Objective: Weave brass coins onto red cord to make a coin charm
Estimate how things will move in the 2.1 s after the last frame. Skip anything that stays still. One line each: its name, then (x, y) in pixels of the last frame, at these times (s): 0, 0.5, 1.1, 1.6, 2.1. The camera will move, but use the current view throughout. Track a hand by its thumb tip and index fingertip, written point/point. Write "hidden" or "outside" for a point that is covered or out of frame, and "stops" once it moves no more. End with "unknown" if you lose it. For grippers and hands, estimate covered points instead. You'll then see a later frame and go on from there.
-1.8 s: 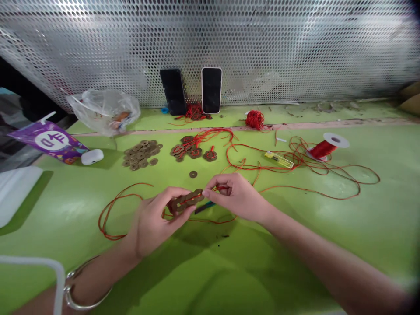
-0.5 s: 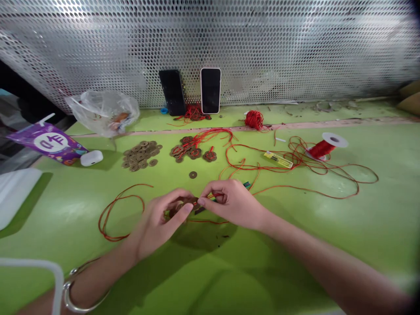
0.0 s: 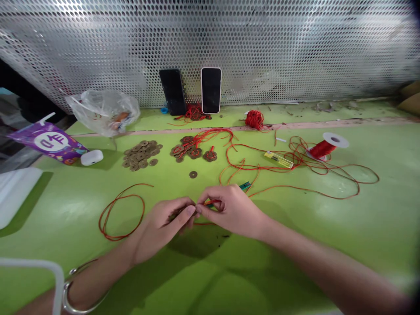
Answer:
woven brass coin charm: (180, 212) (176, 209) (174, 208) (168, 201) (167, 203)
long red cord: (207, 224) (202, 199) (198, 200) (214, 174) (220, 173)
left hand: (195, 207)/(192, 224) (194, 203)/(190, 221) (193, 202)/(189, 220) (186, 195)/(185, 209) (185, 194)/(185, 208)
right hand: (199, 208)/(200, 214) (207, 202)/(202, 198) (206, 199)/(201, 201) (243, 158)/(242, 159) (258, 149)/(258, 149)

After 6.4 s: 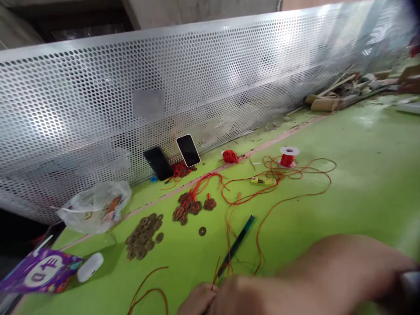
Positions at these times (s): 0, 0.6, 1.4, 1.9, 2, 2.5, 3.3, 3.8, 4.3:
long red cord: hidden hidden (219, 266) (213, 267) (213, 265) (214, 265) (211, 267) (213, 279) (213, 287)
single brass coin: (202, 231) (203, 228) (210, 224) (213, 238) (214, 235) (211, 241) (211, 250) (213, 286) (212, 303)

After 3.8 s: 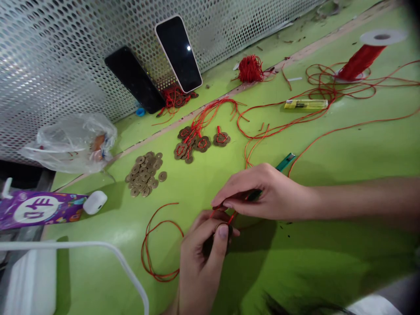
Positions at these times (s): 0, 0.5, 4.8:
single brass coin: (220, 208) (220, 218) hidden
right hand: (226, 205)/(213, 209) (227, 224)/(215, 214) unknown

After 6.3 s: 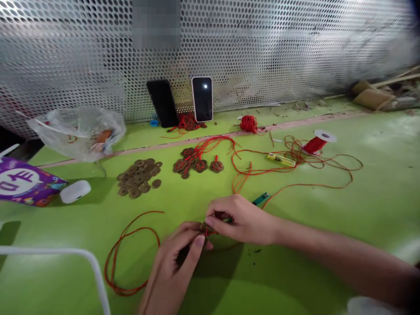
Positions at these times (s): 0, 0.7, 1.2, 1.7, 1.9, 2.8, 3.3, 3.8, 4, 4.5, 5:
woven brass coin charm: (189, 248) (193, 249) (193, 243) (194, 244) (196, 243) (194, 246) (193, 246) (194, 241) stops
left hand: (204, 235)/(211, 249) (206, 237)/(211, 253) (204, 236)/(208, 258) (205, 239)/(206, 264) (204, 238)/(208, 260) (209, 242)/(205, 257) (206, 240)/(201, 262) (204, 238)/(204, 254) (204, 238)/(210, 248) (206, 238)/(203, 258) (207, 239)/(204, 256)
right hand: (207, 224)/(211, 229) (206, 223)/(213, 228) (205, 220)/(214, 224) (205, 223)/(215, 225) (202, 230)/(218, 225) (200, 239)/(216, 233) (205, 242)/(211, 233) (204, 230)/(208, 227) (206, 222)/(209, 224) (204, 223)/(205, 225) (206, 225)/(218, 231)

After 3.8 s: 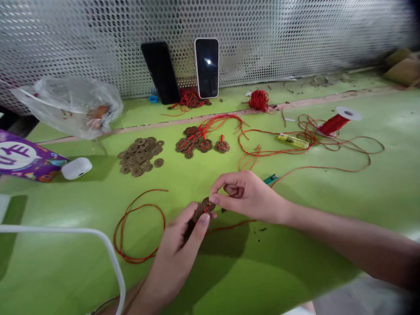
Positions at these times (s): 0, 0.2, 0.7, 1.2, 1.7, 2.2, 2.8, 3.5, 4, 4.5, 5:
long red cord: (226, 227) (227, 227) (227, 227) (226, 226) (221, 197) (218, 195) (229, 173) (225, 200) (222, 199) (219, 197) (220, 196)
left hand: (208, 215)/(208, 230) (208, 215)/(213, 225) (210, 215)/(207, 233) (211, 216)/(208, 232) (206, 210)/(207, 232) (203, 208)/(205, 216) (200, 211)/(206, 211) (202, 212)/(208, 214) (204, 212)/(207, 219) (203, 207)/(205, 216) (202, 206)/(206, 213)
right hand: (209, 207)/(212, 205) (210, 199)/(214, 202) (208, 201)/(209, 203) (210, 203)/(223, 209) (218, 183)/(232, 196) (222, 180)/(231, 190) (257, 125)/(254, 124) (224, 190)/(209, 188) (219, 190)/(214, 185) (219, 191)/(217, 194) (219, 175)/(217, 177)

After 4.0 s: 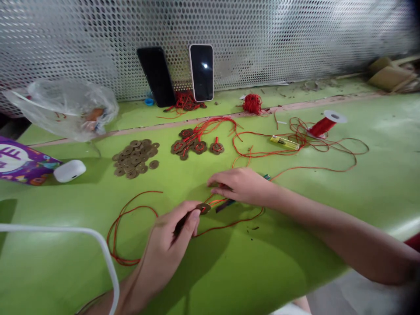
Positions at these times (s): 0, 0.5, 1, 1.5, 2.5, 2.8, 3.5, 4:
woven brass coin charm: (192, 216) (190, 213) (189, 212) (189, 213) (189, 213) (189, 213) (190, 212) (184, 221)
long red cord: (217, 200) (214, 198) (214, 196) (214, 197) (213, 197) (213, 197) (212, 197) (196, 216)
left hand: (198, 212)/(201, 220) (197, 208)/(199, 217) (196, 206)/(200, 214) (196, 207)/(201, 216) (196, 207)/(203, 211) (197, 206)/(201, 214) (198, 206)/(200, 219) (199, 217)/(197, 227)
right hand: (213, 191)/(209, 187) (213, 193)/(212, 195) (212, 177)/(211, 179) (209, 183)/(208, 185) (209, 184)/(208, 186) (210, 183)/(209, 185) (208, 190)/(207, 191) (205, 213)/(194, 212)

